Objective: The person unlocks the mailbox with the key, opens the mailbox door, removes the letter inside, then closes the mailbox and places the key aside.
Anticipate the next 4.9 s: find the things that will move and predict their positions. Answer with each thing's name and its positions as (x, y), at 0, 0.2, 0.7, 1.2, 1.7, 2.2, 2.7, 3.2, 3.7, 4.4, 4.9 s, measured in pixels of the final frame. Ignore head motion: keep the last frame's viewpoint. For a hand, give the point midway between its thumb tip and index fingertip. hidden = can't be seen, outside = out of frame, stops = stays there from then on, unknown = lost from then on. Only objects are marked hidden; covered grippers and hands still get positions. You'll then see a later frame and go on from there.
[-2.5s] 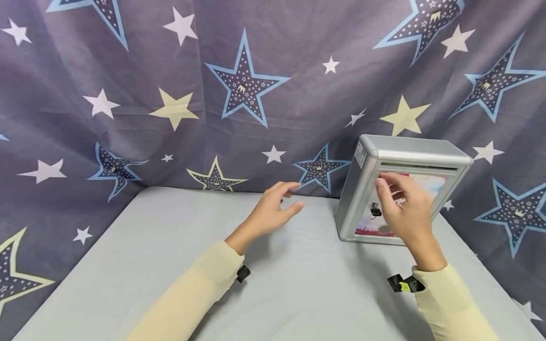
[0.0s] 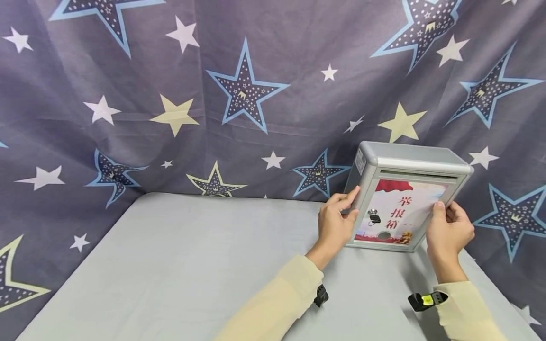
silver mailbox: (403, 197) (402, 197) (395, 195) (378, 184) (350, 180) (326, 179) (313, 183) (309, 185) stops
left hand: (351, 197) (350, 197) (343, 193) (322, 184) (295, 178) (273, 178) (261, 181) (257, 184) stops
right hand: (434, 199) (432, 199) (425, 197) (405, 186) (376, 183) (351, 181) (338, 183) (335, 185) (334, 185) (304, 189) (282, 200)

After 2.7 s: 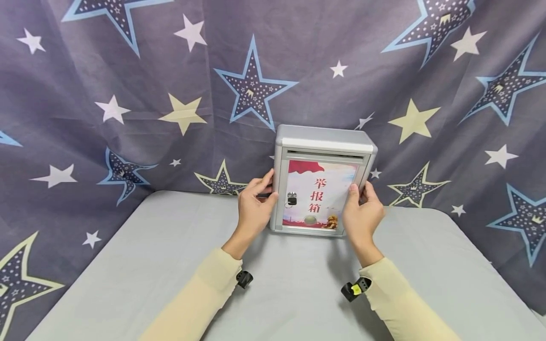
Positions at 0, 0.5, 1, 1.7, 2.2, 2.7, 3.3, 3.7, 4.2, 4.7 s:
right hand: (347, 182) (344, 184) (343, 184) (312, 188) (289, 199) (277, 203) stops

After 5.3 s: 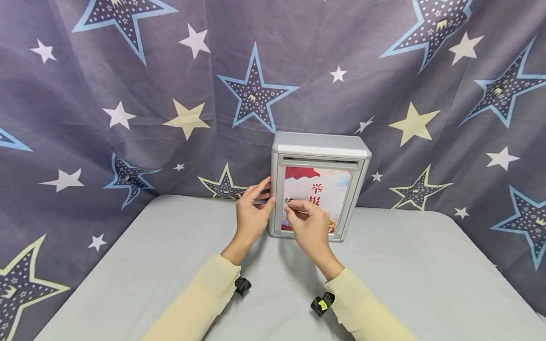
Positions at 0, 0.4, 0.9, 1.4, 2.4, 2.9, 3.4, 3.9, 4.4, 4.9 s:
black-headed keys: (289, 204) (289, 206) (289, 208) (292, 214) (304, 230) (313, 238) (323, 244) (334, 249) (347, 253) (368, 257)
right hand: (280, 205) (281, 208) (283, 213) (286, 220) (303, 237) (311, 243) (323, 249) (335, 252) (349, 254) (366, 255)

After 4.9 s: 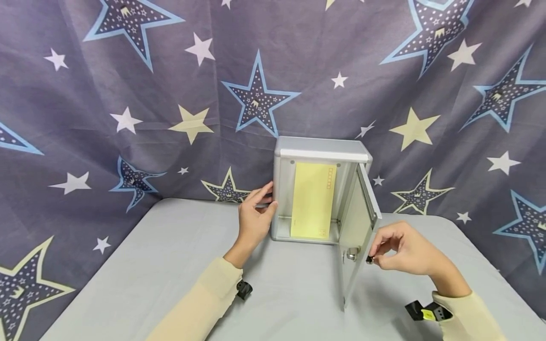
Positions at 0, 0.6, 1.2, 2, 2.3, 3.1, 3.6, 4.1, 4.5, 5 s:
yellow envelope: (313, 201) (313, 201) (313, 201) (313, 201) (316, 201) (325, 203) (326, 199) (323, 198) (319, 198) (304, 198)
left hand: (268, 191) (266, 191) (291, 195) (299, 191) (296, 190) (298, 186) (305, 195) (302, 193) (296, 193) (280, 191)

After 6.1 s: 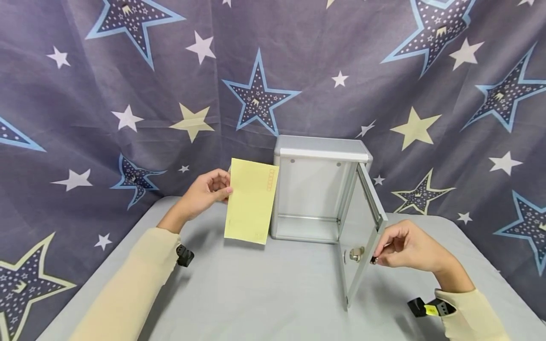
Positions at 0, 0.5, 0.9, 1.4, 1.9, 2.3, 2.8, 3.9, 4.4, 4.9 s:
yellow envelope: (252, 201) (245, 216) (239, 219) (236, 229) (235, 233) (236, 235) (236, 237) (243, 243) stops
left hand: (227, 188) (221, 199) (217, 201) (217, 211) (218, 216) (218, 219) (217, 223) (230, 206) (246, 197) (253, 187)

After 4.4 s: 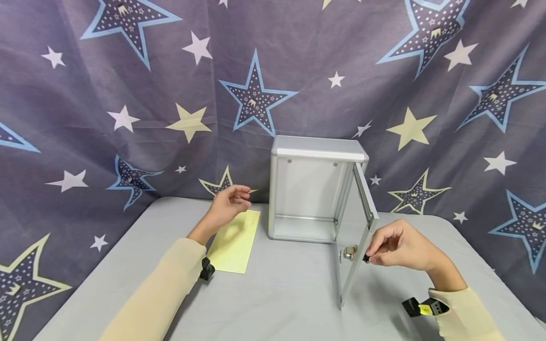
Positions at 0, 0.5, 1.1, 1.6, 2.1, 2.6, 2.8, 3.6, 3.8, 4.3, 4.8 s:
black-headed keys: (366, 258) (363, 258) (363, 258) (359, 258) (353, 256) (338, 252) (331, 250) (307, 235) (301, 229) (292, 218) (289, 211)
left hand: (243, 197) (251, 187) (259, 179) (264, 179) stops

